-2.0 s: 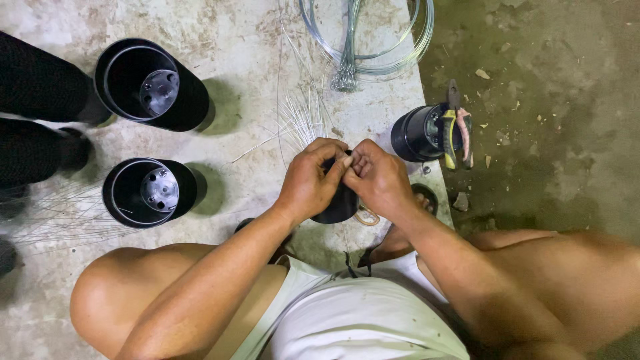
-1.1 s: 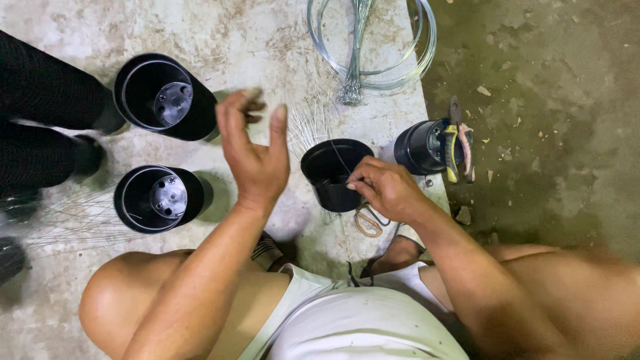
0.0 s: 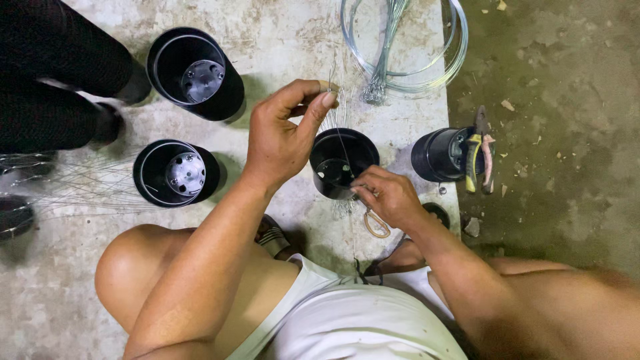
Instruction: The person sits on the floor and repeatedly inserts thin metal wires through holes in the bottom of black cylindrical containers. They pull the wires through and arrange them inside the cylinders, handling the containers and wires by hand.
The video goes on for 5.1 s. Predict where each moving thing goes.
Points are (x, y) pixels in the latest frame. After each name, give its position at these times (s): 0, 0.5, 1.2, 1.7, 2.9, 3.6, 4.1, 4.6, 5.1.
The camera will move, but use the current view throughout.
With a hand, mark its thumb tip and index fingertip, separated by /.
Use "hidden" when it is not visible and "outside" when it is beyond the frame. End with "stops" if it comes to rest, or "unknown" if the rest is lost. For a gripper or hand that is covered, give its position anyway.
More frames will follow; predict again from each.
black plastic pot: (343, 163) (341, 166) (347, 167) (344, 170) (327, 161) (220, 173) (152, 182) (151, 189) (165, 187)
thin wire pot hanger: (339, 135) (378, 130) (376, 137) (349, 144) hidden (110, 160) (69, 175) (72, 189) (80, 198)
left hand: (329, 97)/(329, 88) (305, 143)/(309, 129) (313, 135)/(312, 129) (318, 142)/(317, 140) (295, 108)/(295, 82) (85, 141)/(48, 104) (56, 213)/outside (42, 182)/(29, 176) (52, 187)/(25, 168)
right hand: (355, 191)/(355, 186) (364, 183)/(365, 179) (366, 188)/(366, 183) (363, 192)/(364, 187) (340, 197)/(344, 191) (264, 205)/(260, 202) (216, 204)/(202, 203) (217, 200)/(208, 200) (220, 207)/(219, 201)

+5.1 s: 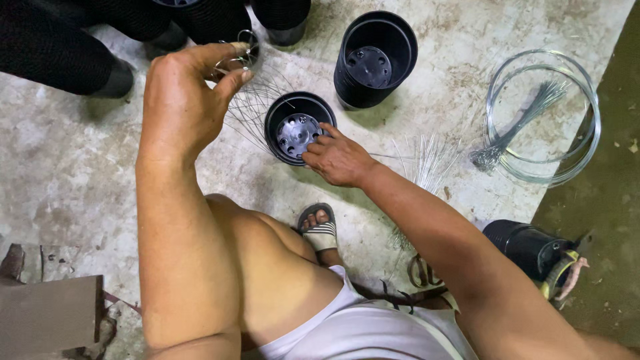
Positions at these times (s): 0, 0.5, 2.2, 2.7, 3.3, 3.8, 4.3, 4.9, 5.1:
black plastic pot: (300, 127) (301, 126) (319, 128) stops
thin straight wire strands: (398, 157) (398, 157) (398, 157) (386, 150) (528, 160) (556, 216) (528, 167) (552, 191) (598, 223)
left hand: (248, 72)/(242, 41) (237, 64)/(234, 45) (314, 40)/outside (449, 90)/(466, 62) (447, 176)/(443, 176) (498, 191)/(496, 192) (481, 118)/(484, 120) (518, 134)/(524, 137) (562, 161)/(563, 164)
right hand: (311, 168)/(312, 162) (308, 171)/(309, 162) (394, 184)/(392, 174) (381, 162)/(379, 161) (467, 171)/(476, 167) (488, 219)/(478, 221) (445, 255)/(452, 254) (421, 259)/(428, 264) (431, 259)/(447, 260)

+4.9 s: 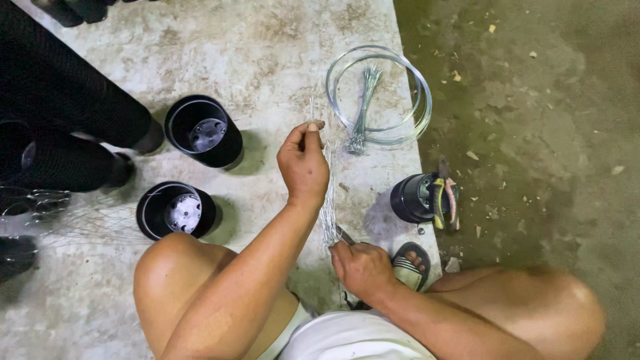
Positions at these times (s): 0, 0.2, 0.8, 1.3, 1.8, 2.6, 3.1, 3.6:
thin straight wire strands: (320, 155) (340, 159) (408, 176) (411, 179) (409, 186) (406, 140) (389, 146) (365, 152)
left hand: (314, 126)/(324, 125) (341, 128)/(349, 128) (402, 181)/(404, 175) (403, 185)/(404, 179) (400, 191)/(404, 184) (362, 165)/(362, 161) (366, 156)/(366, 144) (345, 135)/(345, 127)
right hand: (332, 254)/(340, 254) (334, 248)/(349, 241) (416, 183)/(410, 173) (420, 181)/(417, 179) (413, 194)/(416, 186) (449, 132)/(458, 120) (398, 158)/(395, 158) (381, 172)/(377, 174)

